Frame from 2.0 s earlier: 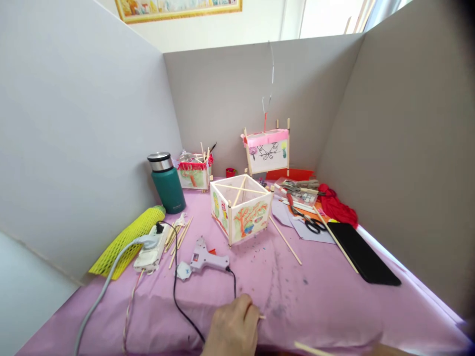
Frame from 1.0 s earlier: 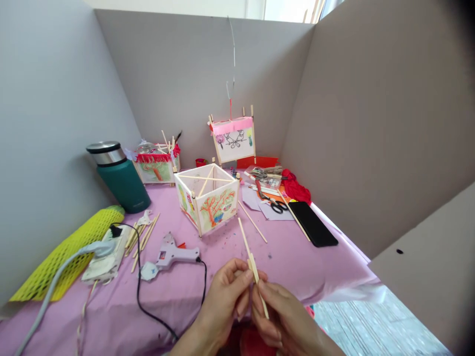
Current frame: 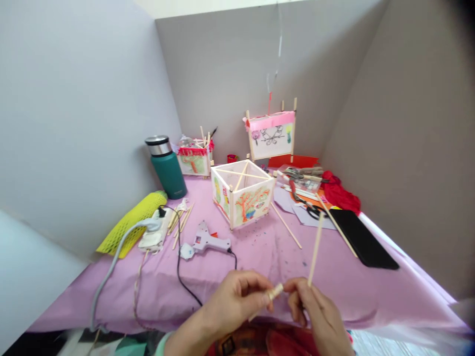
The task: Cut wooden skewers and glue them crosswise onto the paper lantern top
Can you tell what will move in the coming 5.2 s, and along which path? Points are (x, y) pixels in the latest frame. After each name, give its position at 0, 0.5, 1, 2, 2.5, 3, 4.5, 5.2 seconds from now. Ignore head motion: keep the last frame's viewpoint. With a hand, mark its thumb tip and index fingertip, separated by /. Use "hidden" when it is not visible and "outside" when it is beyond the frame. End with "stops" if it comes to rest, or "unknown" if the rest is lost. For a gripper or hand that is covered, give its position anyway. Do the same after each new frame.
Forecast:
paper lantern with colorful drawings and crossed skewers: (243, 193) (243, 193) (243, 193) (243, 193) (243, 193) (243, 193) hidden (252, 183)
shortened wooden skewer: (315, 251) (314, 240) (312, 241) (306, 236) (283, 244) (287, 215) (274, 249) (274, 249)
small wooden skewer offcut: (275, 293) outside hidden hidden hidden hidden hidden hidden
small wooden skewer offcut: (277, 290) outside hidden hidden hidden hidden hidden hidden
left hand: (275, 299)/(275, 301) outside outside (272, 266)/(285, 242) unknown
right hand: (297, 283)/(285, 294) (294, 270)/(287, 276) (293, 270)/(285, 278) (276, 258)/(273, 261) (275, 259)/(271, 264) (275, 256)/(282, 270) (275, 256)/(281, 274) (276, 257)/(280, 274)

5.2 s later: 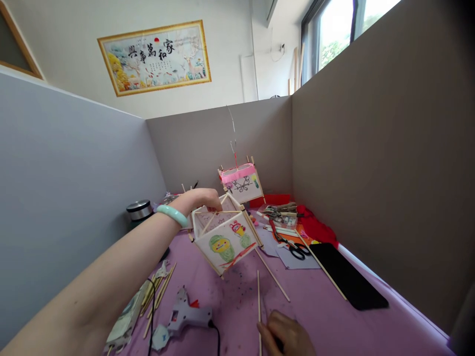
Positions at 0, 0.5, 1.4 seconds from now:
paper lantern with colorful drawings and crossed skewers: (225, 235) (216, 242) (213, 240)
left hand: (221, 211)/(216, 211) (223, 223)/(220, 221) (211, 224)/(215, 224)

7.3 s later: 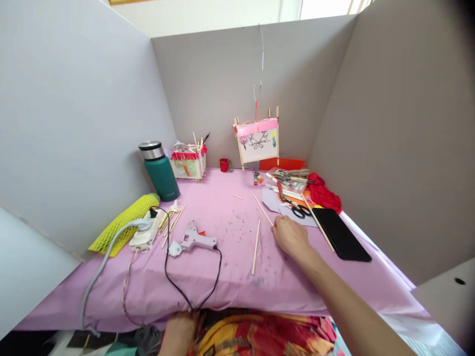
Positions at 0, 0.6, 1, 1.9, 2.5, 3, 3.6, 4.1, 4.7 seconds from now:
shortened wooden skewer: (256, 247) (256, 247) (256, 247) (256, 247) (258, 212) (248, 214) (222, 235) (245, 218) (229, 202)
long wooden skewer: (264, 212) (264, 212) (264, 212) (264, 212) (262, 204) (251, 213) (222, 232) (246, 215) (231, 200)
lavender hot glue gun: (197, 238) (197, 238) (197, 238) (197, 238) (197, 238) (197, 238) (197, 238) (198, 240) (189, 232)
tiny pale wood sliver: (237, 197) (231, 201) (169, 333) hidden hidden hidden hidden hidden hidden
right hand: (273, 223)/(275, 223) (234, 202)/(236, 202) (192, 323)/(190, 335) (267, 257)/(273, 259) (268, 222)/(264, 220) (255, 220)/(257, 220) (241, 233)/(238, 233) (255, 225)/(254, 224) (229, 210)/(231, 208)

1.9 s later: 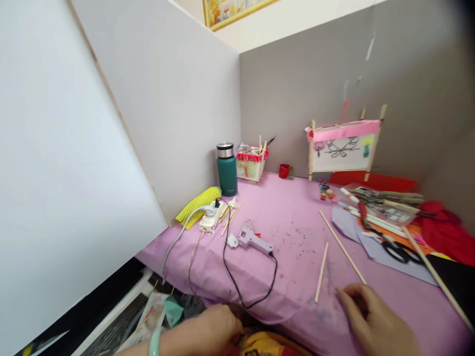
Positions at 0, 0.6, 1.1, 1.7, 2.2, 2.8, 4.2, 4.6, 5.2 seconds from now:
shortened wooden skewer: (321, 272) (328, 232) (312, 231) (278, 243) (308, 235) (289, 211) (323, 221) (335, 239) (362, 279)
long wooden skewer: (343, 247) (339, 225) (318, 231) (280, 240) (311, 232) (293, 210) (331, 216) (347, 237) (392, 296)
lavender hot glue gun: (252, 238) (252, 238) (252, 238) (252, 238) (253, 239) (247, 230) stops
left hand: (237, 342)/(232, 340) (325, 318)/(328, 328) (322, 339)/(327, 349) (276, 273)/(280, 276) (259, 243)/(271, 240) (296, 287)/(302, 272) (297, 295)/(306, 279) (298, 293)/(306, 279) (322, 304)/(331, 295)
right hand: (340, 291)/(346, 297) (343, 249)/(337, 244) (322, 241)/(323, 241) (304, 249)/(297, 248) (322, 247)/(318, 245) (289, 219)/(290, 218) (326, 236)/(328, 233) unknown

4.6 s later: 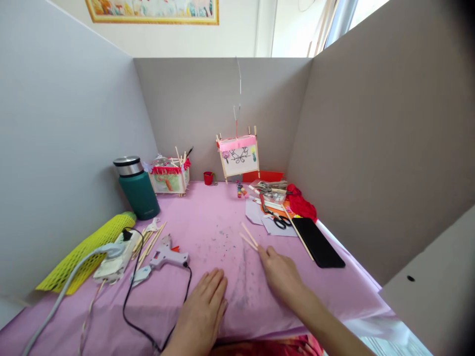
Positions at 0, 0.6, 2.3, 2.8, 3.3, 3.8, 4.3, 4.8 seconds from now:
shortened wooden skewer: (247, 231) (263, 256) (263, 256) (263, 256) (263, 256) (259, 252) (241, 220) (247, 216)
long wooden skewer: (250, 228) (272, 264) (272, 264) (272, 264) (272, 264) (260, 250) (242, 221) (248, 214)
left hand: (222, 299)/(228, 280) (240, 296)/(246, 284) (242, 307)/(248, 291) (233, 295)/(241, 285) (236, 289)/(242, 291) stops

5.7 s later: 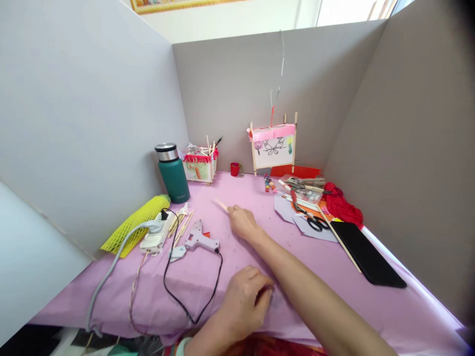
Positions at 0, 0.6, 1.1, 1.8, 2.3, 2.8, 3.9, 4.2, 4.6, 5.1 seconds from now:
shortened wooden skewer: (222, 208) (221, 193) (215, 189) (204, 196) (215, 189) (215, 192) (299, 243) (327, 256) (321, 256) (340, 279)
long wooden skewer: (224, 206) (223, 192) (217, 188) (206, 195) (216, 188) (216, 191) (301, 243) (329, 256) (323, 256) (337, 290)
left hand: (268, 292)/(275, 292) (266, 292)/(273, 293) (265, 292)/(274, 292) (266, 293)/(274, 292) (266, 292)/(274, 293) (265, 293)/(273, 294) (270, 291)/(275, 294) (270, 291)/(276, 295) (264, 291)/(275, 287) (226, 257)/(234, 252)
right hand: (233, 219)/(234, 213) (217, 209)/(219, 204) (220, 206)/(221, 199) (216, 207)/(217, 201) (214, 207)/(215, 201) (215, 210)/(216, 204) (314, 272)/(304, 257) (334, 283)/(325, 266) (331, 282)/(325, 268) (275, 272)/(271, 263)

